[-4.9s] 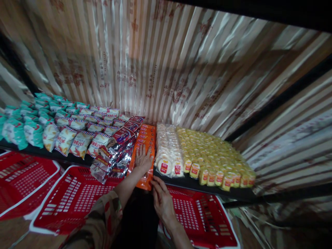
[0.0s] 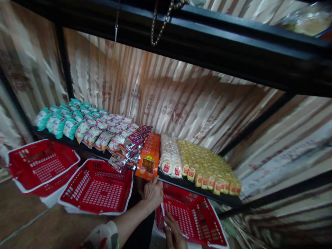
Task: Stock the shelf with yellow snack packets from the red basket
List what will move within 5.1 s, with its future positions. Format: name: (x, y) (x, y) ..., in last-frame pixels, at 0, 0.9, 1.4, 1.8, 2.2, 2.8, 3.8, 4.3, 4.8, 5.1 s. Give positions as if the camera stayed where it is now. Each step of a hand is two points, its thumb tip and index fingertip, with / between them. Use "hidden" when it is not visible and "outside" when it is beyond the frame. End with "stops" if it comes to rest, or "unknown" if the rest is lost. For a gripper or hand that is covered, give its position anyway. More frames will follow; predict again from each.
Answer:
left hand: (160, 188)/(161, 184) (147, 219)/(150, 214) (130, 229)/(136, 225) outside outside (68, 210)/(79, 205) (106, 161)/(106, 159) unknown
right hand: (167, 228)/(162, 220) outside/(151, 243) outside outside outside (95, 202)/(96, 197) (131, 143)/(136, 137) (133, 140)/(137, 136) (135, 141)/(138, 136) (135, 141)/(138, 136)

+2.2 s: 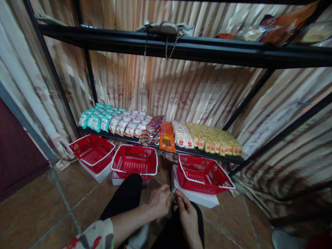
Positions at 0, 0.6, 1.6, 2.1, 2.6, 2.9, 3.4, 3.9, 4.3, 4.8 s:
left hand: (168, 199)/(172, 197) (130, 163)/(134, 162) (140, 140)/(138, 139) unknown
right hand: (177, 197)/(175, 193) (146, 156)/(144, 155) (154, 125)/(156, 122) (153, 125)/(155, 122) (155, 125)/(156, 122) (155, 126)/(156, 122) (154, 120)/(155, 120) stops

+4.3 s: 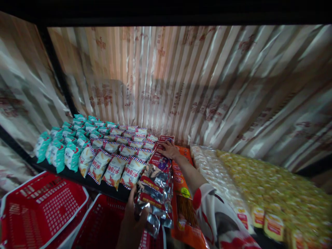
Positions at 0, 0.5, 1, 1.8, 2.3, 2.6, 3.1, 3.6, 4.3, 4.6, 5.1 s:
left hand: (144, 205)/(134, 188) (146, 209)/(147, 194) stops
right hand: (156, 150)/(160, 143) (156, 151)/(159, 144) (157, 149)/(160, 143) (150, 182)/(151, 170) (156, 179)/(152, 174) (155, 179)/(152, 175) (153, 167)/(155, 157) (153, 164)/(155, 155) (152, 165)/(153, 157) (157, 173)/(156, 166) (169, 209)/(166, 196)

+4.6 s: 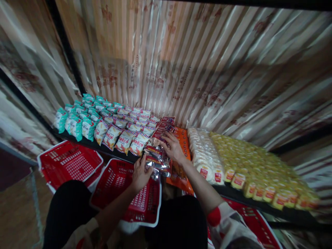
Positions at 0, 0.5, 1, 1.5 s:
right hand: (162, 142)/(160, 138) (168, 167)/(166, 160) (164, 167)/(160, 157) (166, 168)/(165, 158)

